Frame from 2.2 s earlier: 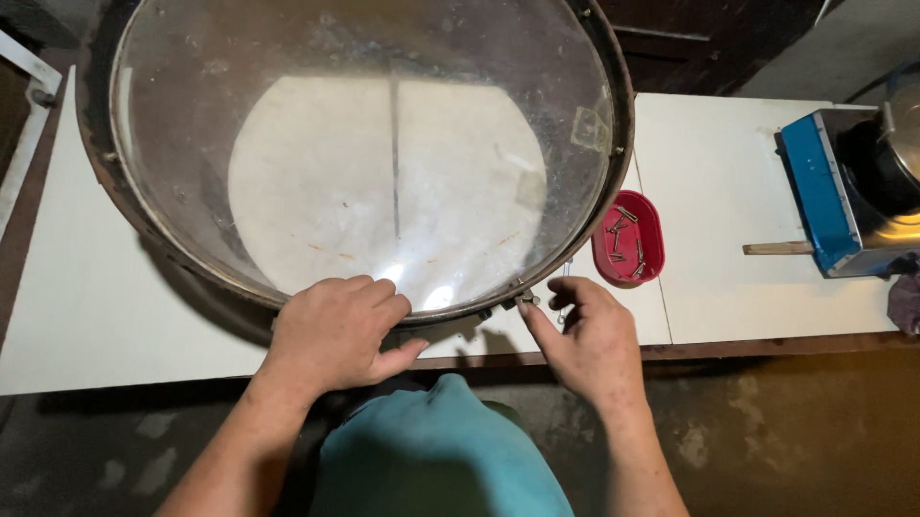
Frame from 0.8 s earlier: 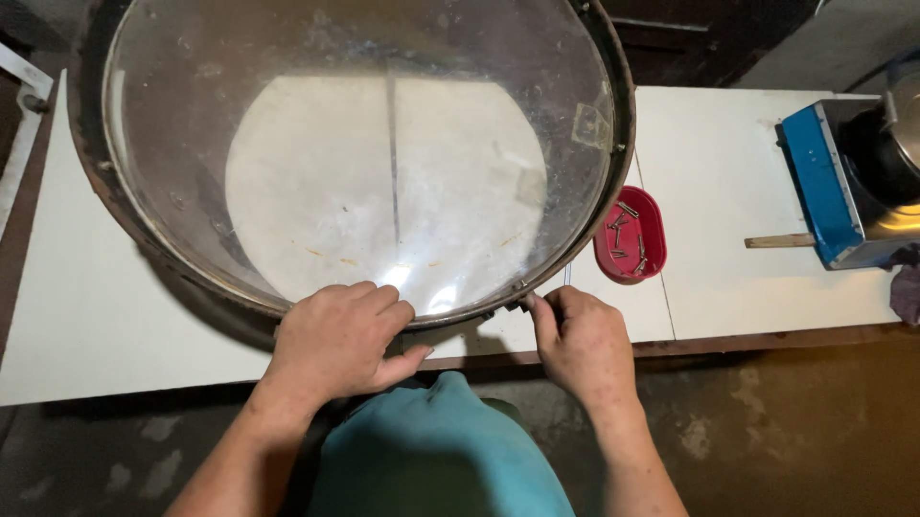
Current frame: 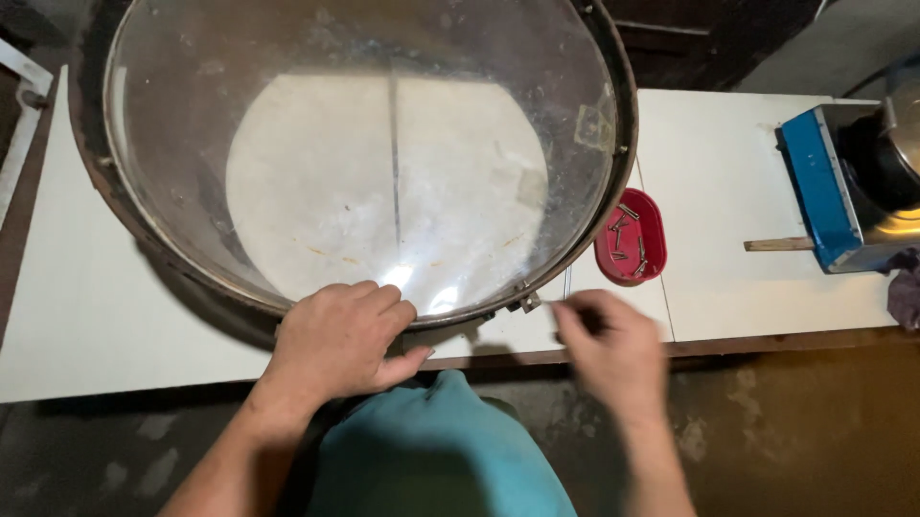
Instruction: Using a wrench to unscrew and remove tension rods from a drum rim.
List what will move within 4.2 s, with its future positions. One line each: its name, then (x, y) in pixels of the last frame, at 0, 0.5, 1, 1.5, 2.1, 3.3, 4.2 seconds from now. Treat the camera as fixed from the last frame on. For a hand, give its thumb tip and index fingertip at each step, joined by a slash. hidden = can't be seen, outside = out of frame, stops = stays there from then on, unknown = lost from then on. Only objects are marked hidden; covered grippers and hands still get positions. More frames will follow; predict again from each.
large drum with clear head: (356, 125) (350, 126) (348, 129) (369, 124) (325, 153) (338, 155) (388, 137)
left hand: (425, 352)/(392, 328) (420, 351)/(387, 329) (416, 346)/(393, 323) (334, 282)/(236, 279) (121, 291)/(103, 241) (105, 298)/(109, 279) (95, 333)/(111, 330)
right hand: (559, 308)/(562, 306) (623, 305)/(633, 306) (601, 306)/(605, 309) (588, 197)/(589, 206) (484, 315)/(497, 314) (569, 266)/(584, 253) (554, 344)/(550, 331)

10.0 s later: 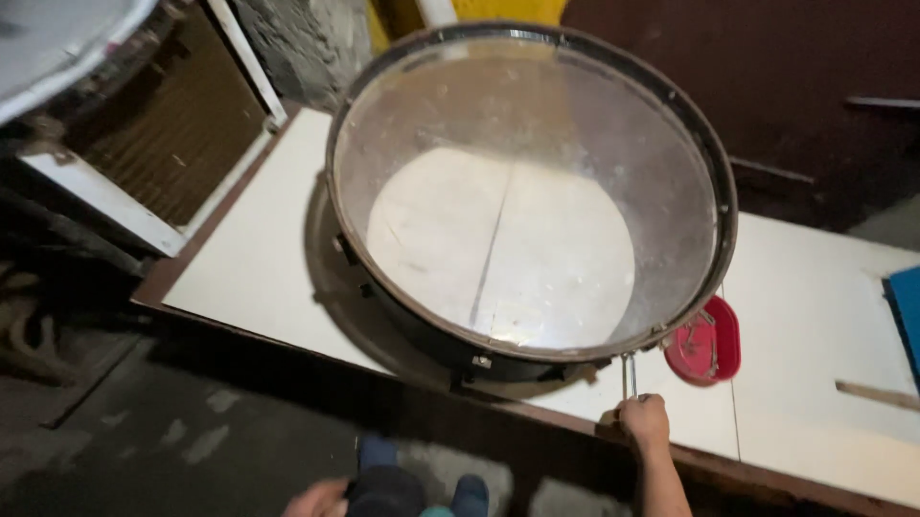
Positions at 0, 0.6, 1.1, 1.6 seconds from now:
large drum with clear head: (529, 198) (500, 200) (480, 191) (476, 207)
small silver wrench: (628, 378) (506, 444) (455, 408) (457, 392)
right hand: (627, 406)/(621, 413) (502, 482)/(495, 491) (446, 438)/(426, 448) (446, 414)/(427, 415)

